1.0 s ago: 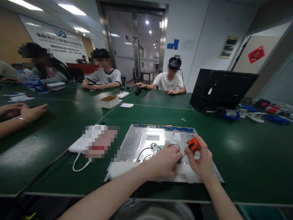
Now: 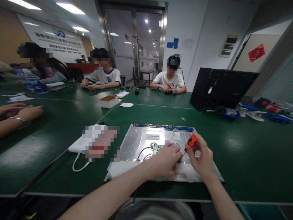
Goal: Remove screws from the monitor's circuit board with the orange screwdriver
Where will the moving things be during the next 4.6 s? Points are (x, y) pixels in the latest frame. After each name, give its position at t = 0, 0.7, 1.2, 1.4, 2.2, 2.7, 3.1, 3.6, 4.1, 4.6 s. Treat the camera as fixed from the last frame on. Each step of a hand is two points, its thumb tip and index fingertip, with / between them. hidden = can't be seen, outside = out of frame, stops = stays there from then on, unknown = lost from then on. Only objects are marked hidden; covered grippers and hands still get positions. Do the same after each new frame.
right hand: (188, 145)/(192, 131) (188, 145)/(191, 137) (191, 146)/(193, 130) (187, 147)/(193, 134) (186, 147)/(195, 137) (189, 145)/(192, 132) (187, 147)/(197, 138) (193, 146)/(191, 135) (189, 145)/(193, 137) (187, 146)/(197, 136)

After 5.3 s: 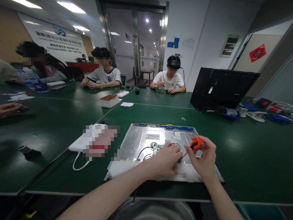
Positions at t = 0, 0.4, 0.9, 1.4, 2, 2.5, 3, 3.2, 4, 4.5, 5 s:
right hand: (187, 146)/(197, 136) (191, 145)/(192, 134) (188, 145)/(197, 137) (189, 146)/(196, 135) (191, 145)/(196, 131) (188, 145)/(197, 138) (192, 146)/(195, 135) (189, 147)/(199, 140) (191, 148)/(198, 139) (194, 145)/(192, 133) (188, 145)/(196, 138)

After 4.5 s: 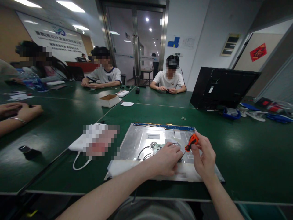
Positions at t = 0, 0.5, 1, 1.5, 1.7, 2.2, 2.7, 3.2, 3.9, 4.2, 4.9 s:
orange screwdriver: (191, 142) (196, 145) (193, 142) (198, 146) (195, 144) (196, 145) (192, 143) (198, 147) (194, 142) (197, 146) (197, 146)
right hand: (194, 145)/(193, 133) (189, 145)/(197, 138) (192, 144)/(196, 131) (190, 146)/(203, 139) (191, 145)/(198, 138) (192, 147)/(199, 137) (192, 145)/(194, 135) (190, 146)/(201, 139) (195, 146)/(196, 133) (189, 146)/(198, 138) (190, 147)/(200, 138)

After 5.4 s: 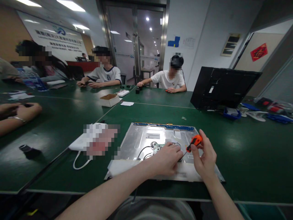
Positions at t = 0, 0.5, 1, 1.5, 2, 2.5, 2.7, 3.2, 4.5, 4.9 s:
left hand: (175, 165)/(178, 162) (178, 164)/(179, 161) (179, 161)/(181, 159) (179, 162)/(181, 160) (180, 161)/(180, 160) (180, 161)/(180, 160) (180, 161)/(180, 160) (179, 162)/(181, 159) stops
right hand: (193, 144)/(198, 130) (190, 144)/(195, 136) (188, 146)/(195, 133) (189, 148)/(199, 136) (193, 146)/(197, 132) (187, 146)/(200, 136) (188, 146)/(201, 136) (188, 145)/(194, 132) (190, 145)/(195, 129) (188, 144)/(195, 130)

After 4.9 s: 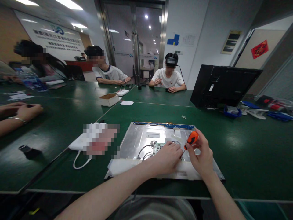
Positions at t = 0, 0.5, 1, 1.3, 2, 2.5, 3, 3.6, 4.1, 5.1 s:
right hand: (188, 143)/(195, 129) (187, 144)/(195, 129) (187, 143)/(195, 130) (186, 143)/(195, 130) (189, 144)/(198, 132) (188, 143)/(195, 130) (186, 145)/(198, 134) (191, 145)/(196, 129) (188, 144)/(195, 131) (188, 145)/(196, 133)

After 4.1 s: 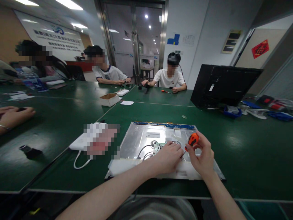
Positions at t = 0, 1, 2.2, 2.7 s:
orange screwdriver: (192, 141) (194, 142) (198, 143) (194, 149)
left hand: (180, 161)/(183, 157) (177, 164)/(180, 159) (137, 147)/(139, 144) (131, 161)/(132, 149)
right hand: (188, 144)/(195, 131) (189, 145)/(197, 133) (189, 138)/(191, 134) (192, 149)/(192, 154)

